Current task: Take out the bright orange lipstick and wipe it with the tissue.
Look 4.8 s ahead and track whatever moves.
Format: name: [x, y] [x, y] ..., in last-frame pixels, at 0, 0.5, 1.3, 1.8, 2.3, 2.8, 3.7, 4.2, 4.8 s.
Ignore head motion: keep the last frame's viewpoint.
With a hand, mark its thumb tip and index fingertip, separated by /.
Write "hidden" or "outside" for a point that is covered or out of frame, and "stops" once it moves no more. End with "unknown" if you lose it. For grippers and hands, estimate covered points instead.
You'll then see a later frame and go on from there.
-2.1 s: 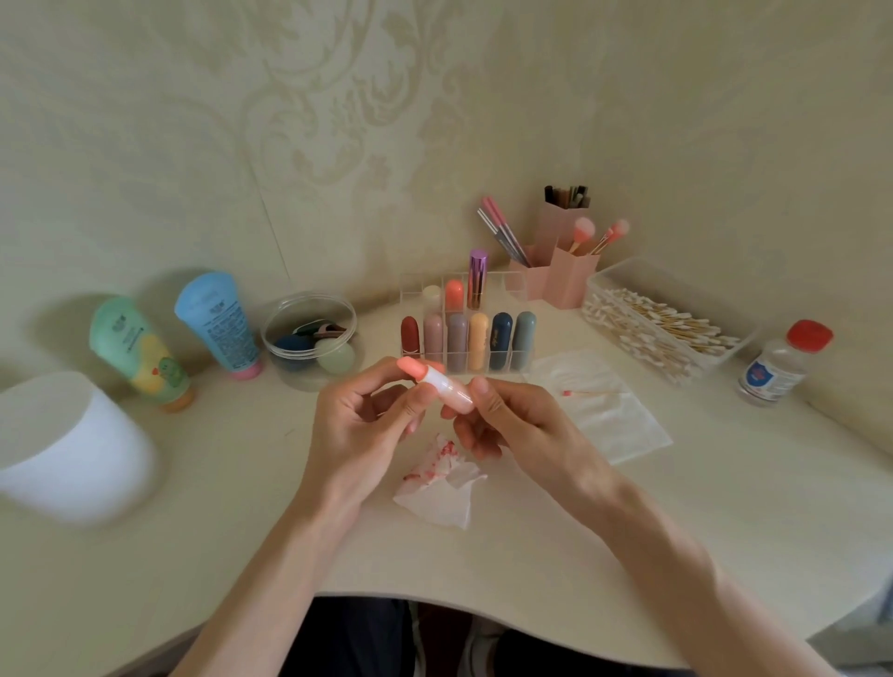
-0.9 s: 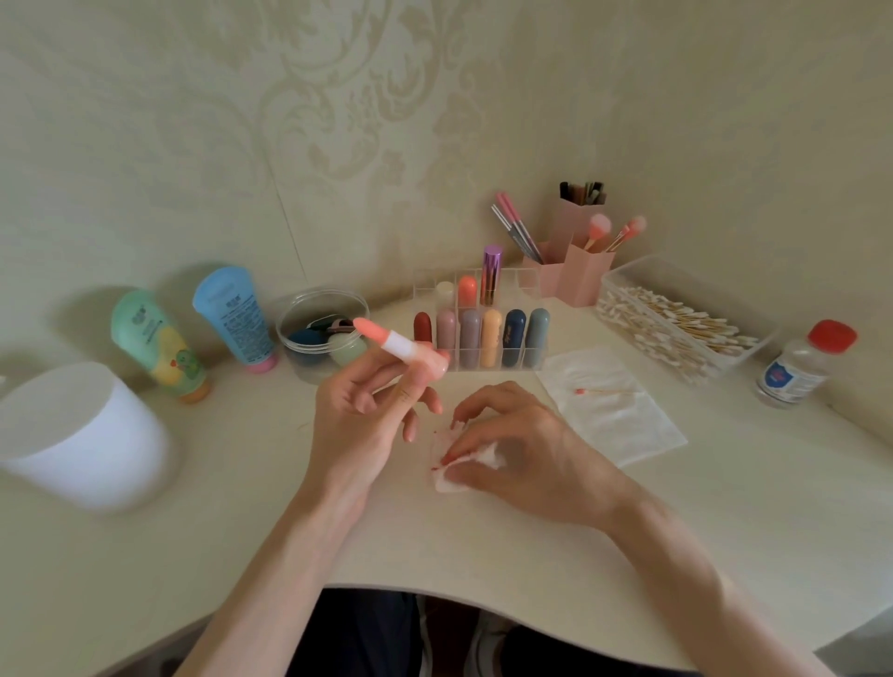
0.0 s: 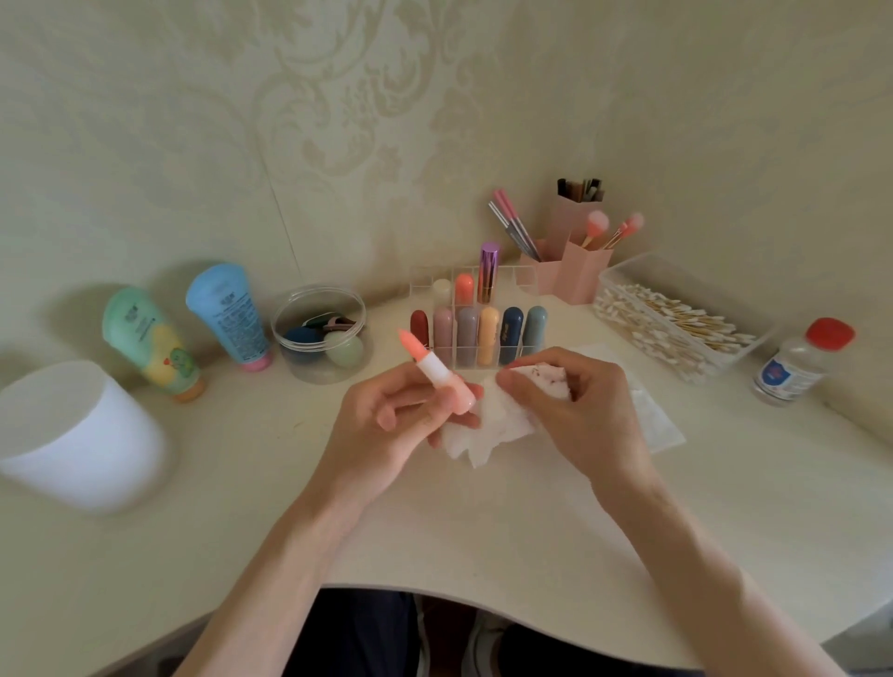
bright orange lipstick: [437, 370] [435, 369] [456, 372] [469, 382] [478, 385] [496, 366] [496, 367] [493, 362] [497, 356]
crumpled stained tissue: [500, 413] [494, 413] [495, 389] [490, 396] [495, 404] [489, 388] [500, 402] [501, 386] [504, 376]
left hand: [456, 390]/[463, 391] [449, 392]/[465, 387] [466, 410]/[465, 401] [477, 421]/[475, 408] [488, 424]/[452, 414] [446, 376]/[468, 400] [478, 399]/[468, 386] [457, 375]/[447, 383] [467, 380]/[476, 382]
right hand: [505, 378]/[510, 379] [482, 405]/[482, 381] [485, 386]/[492, 373] [471, 398]/[464, 393] [464, 390]/[467, 395] [495, 370]/[482, 377] [491, 377]/[484, 390] [488, 379]/[475, 374] [493, 372]/[478, 379]

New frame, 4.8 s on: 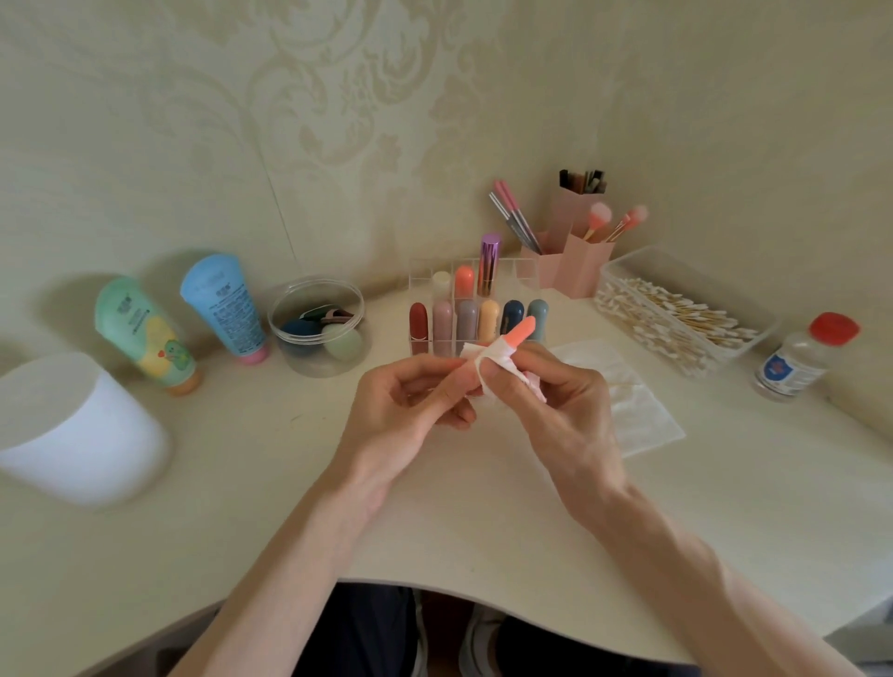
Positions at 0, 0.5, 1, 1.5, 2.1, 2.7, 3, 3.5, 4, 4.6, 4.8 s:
bright orange lipstick: [498, 350] [497, 352] [495, 354] [492, 358] [496, 350] [499, 348] [489, 361] [484, 367] [488, 366] [464, 367] [474, 373]
crumpled stained tissue: [505, 370] [504, 373] [507, 376] [508, 379] [510, 371] [510, 370] [505, 381] [504, 384] [508, 384] [526, 380] [546, 367]
left hand: [467, 374]/[476, 376] [473, 381]/[472, 378] [484, 389]/[473, 393] [483, 395]/[478, 389] [476, 383]/[482, 380] [472, 379]/[481, 380] [488, 396]/[461, 398] [493, 412]/[469, 398] [493, 405]/[470, 386] [480, 395]/[474, 382] [482, 397]/[475, 386]
right hand: [494, 366]/[478, 373] [492, 368]/[480, 377] [492, 370]/[480, 385] [488, 372]/[478, 377] [496, 370]/[482, 365] [497, 372]/[483, 382] [485, 375]/[478, 376] [480, 385]/[477, 380] [484, 383]/[480, 380] [506, 373]/[506, 373] [532, 352]/[532, 354]

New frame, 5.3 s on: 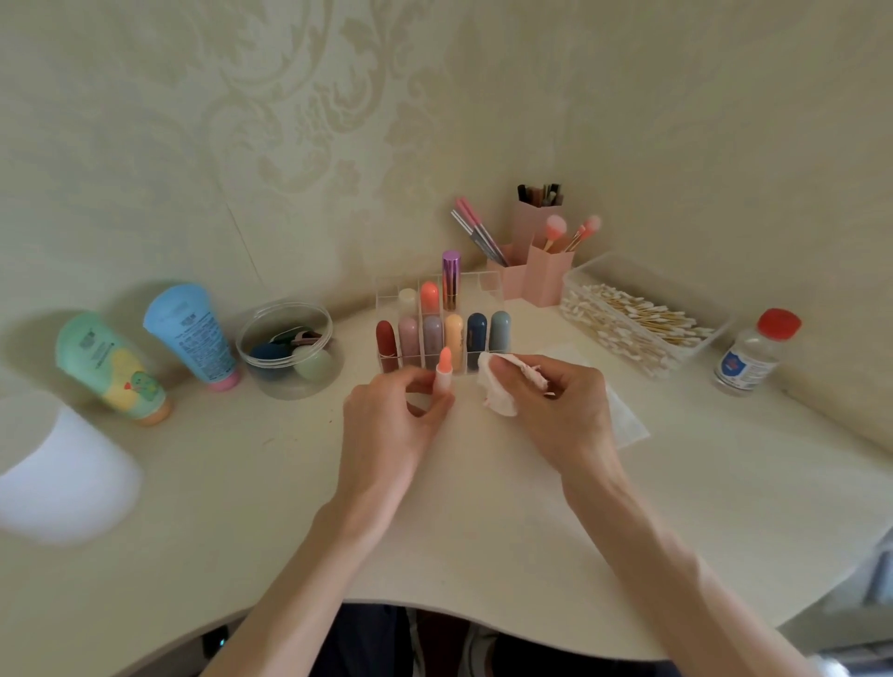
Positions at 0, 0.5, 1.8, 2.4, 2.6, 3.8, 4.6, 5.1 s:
crumpled stained tissue: [505, 380] [499, 390] [442, 419] [431, 446] [434, 443] [440, 440] [442, 431] [445, 427]
translucent pink lipstick cap: hidden hidden [378, 407] [386, 428] [393, 420] [398, 418] stops
left hand: [452, 375]/[446, 386] [453, 375]/[443, 392] [389, 411]/[382, 393] [400, 434]/[402, 414] [378, 406]/[407, 420] [383, 406]/[406, 406] [400, 424]/[399, 399] [403, 432]/[393, 405]
right hand: [498, 356]/[493, 363] [490, 369]/[492, 382] [434, 415]/[427, 402] [406, 443]/[403, 417] [411, 439]/[408, 415] [416, 435]/[413, 416] [414, 430]/[409, 411] [417, 430]/[412, 419]

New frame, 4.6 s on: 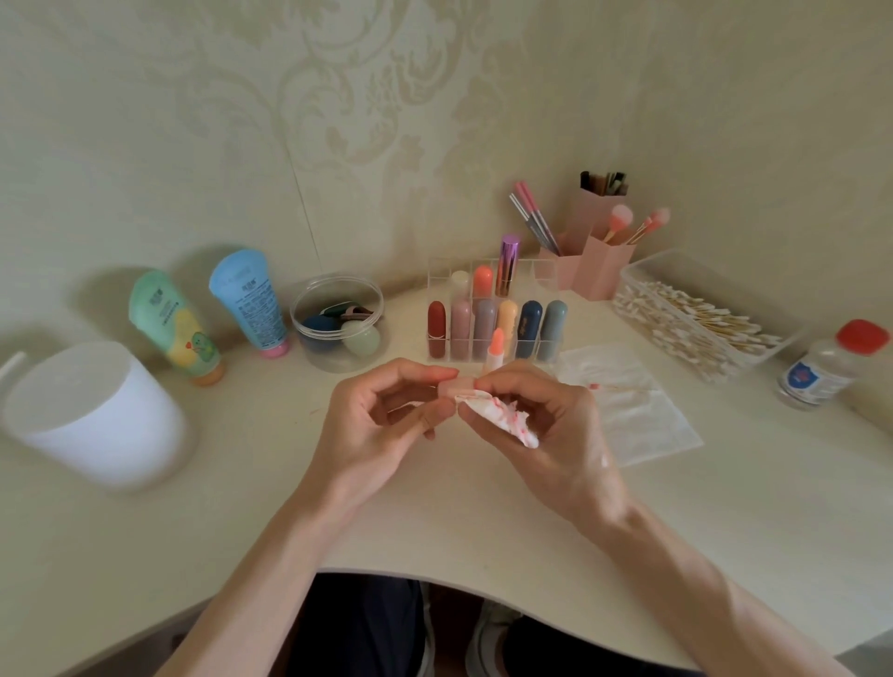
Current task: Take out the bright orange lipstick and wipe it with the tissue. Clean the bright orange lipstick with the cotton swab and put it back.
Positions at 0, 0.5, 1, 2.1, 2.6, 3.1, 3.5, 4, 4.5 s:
crumpled stained tissue: [500, 416] [503, 413] [503, 414] [471, 483] [489, 485] stops
translucent pink lipstick cap: [453, 389] [451, 393] [452, 390] [399, 403] hidden hidden hidden hidden hidden
orange-stained cotton swab: [621, 387] [621, 387] [621, 387] [621, 387] [617, 386] [614, 386] [559, 366] [525, 378] [509, 390]
left hand: [453, 406]/[452, 381] [456, 414]/[446, 386] [455, 407]/[451, 383] [419, 390]/[431, 362] [413, 378]/[412, 345] [511, 374]/[481, 365] [508, 366]/[495, 375] [491, 398]/[497, 383] [491, 406]/[499, 381]
right hand: [467, 413]/[464, 394] [470, 413]/[466, 402] [473, 410]/[468, 400] [471, 457]/[466, 437] [537, 383]/[563, 408] [625, 389]/[615, 382] [567, 373]/[561, 373] [532, 378]/[527, 385] [515, 393]/[502, 385]

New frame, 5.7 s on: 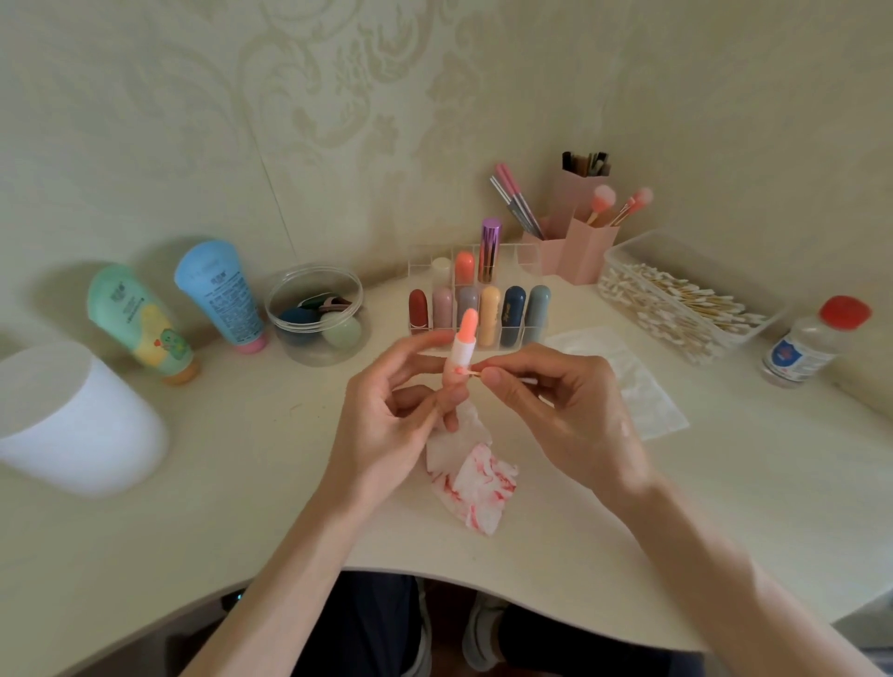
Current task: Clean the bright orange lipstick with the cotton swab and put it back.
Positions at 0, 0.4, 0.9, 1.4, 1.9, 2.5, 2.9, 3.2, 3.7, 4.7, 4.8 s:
orange-stained cotton swab: [481, 374] [480, 377] [479, 378] [477, 383] [478, 381] [477, 381] [480, 380] [478, 380] [476, 383] [516, 354] [536, 341]
left hand: [467, 387]/[461, 346] [478, 405]/[465, 362] [462, 382]/[458, 352] [470, 395]/[472, 358] [472, 393]/[473, 361] [466, 391]/[457, 345] [474, 394]/[474, 358] [463, 386]/[461, 345] [471, 394]/[466, 362] [448, 375]/[458, 360] [457, 376]/[457, 357]
right hand: [493, 372]/[480, 364] [491, 375]/[480, 368] [492, 376]/[481, 369] [490, 379]/[477, 373] [491, 380]/[478, 371] [489, 379]/[475, 374] [492, 378]/[480, 373] [489, 379]/[475, 373] [487, 379]/[475, 377] [518, 357]/[511, 357] [534, 346]/[530, 348]

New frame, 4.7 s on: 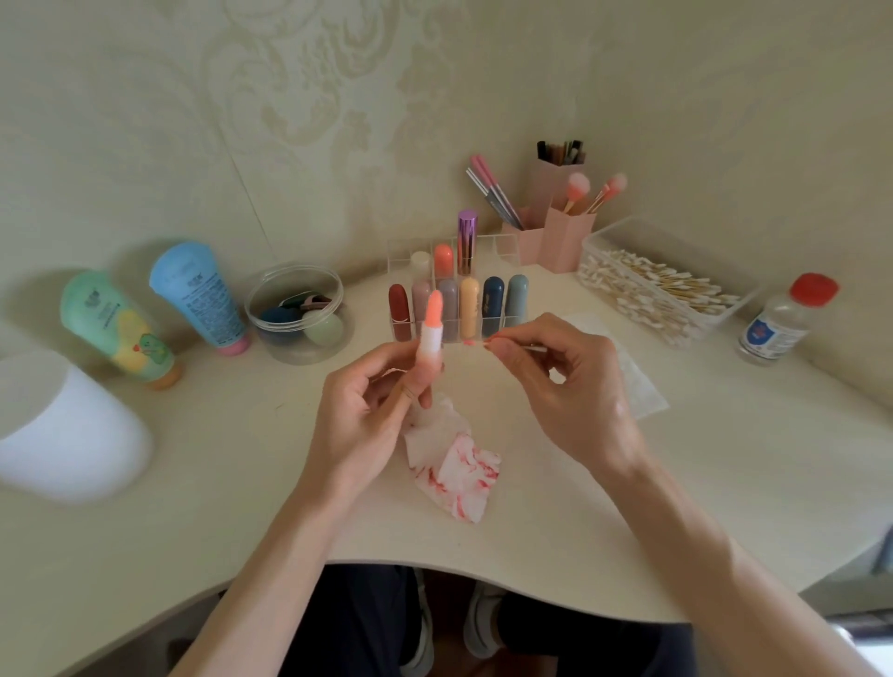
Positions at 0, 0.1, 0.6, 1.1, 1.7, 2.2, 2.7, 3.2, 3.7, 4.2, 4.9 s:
bright orange lipstick: [431, 335] [431, 341] [472, 327] [475, 339] stops
orange-stained cotton swab: [491, 343] [510, 330] [553, 330] [555, 329] [553, 309] [512, 332] [453, 373] [440, 390] [438, 391] [446, 379] [440, 391]
left hand: [428, 368]/[438, 352] [437, 368]/[437, 349] [481, 337]/[474, 337] [484, 341]/[476, 346] [468, 340]/[463, 332] [393, 376]/[394, 356] [401, 378]/[410, 370] [404, 385]/[405, 365] [404, 385]/[402, 363] [412, 397]/[410, 371] [404, 388]/[403, 364]
right hand: [497, 347]/[490, 347] [513, 335]/[508, 337] [551, 327]/[543, 328] [551, 327]/[543, 327] [557, 311]/[548, 311] [517, 344]/[495, 329] [473, 373]/[469, 369] [460, 386]/[456, 383] [455, 389]/[454, 390] [465, 375]/[463, 378] [459, 385]/[457, 392]

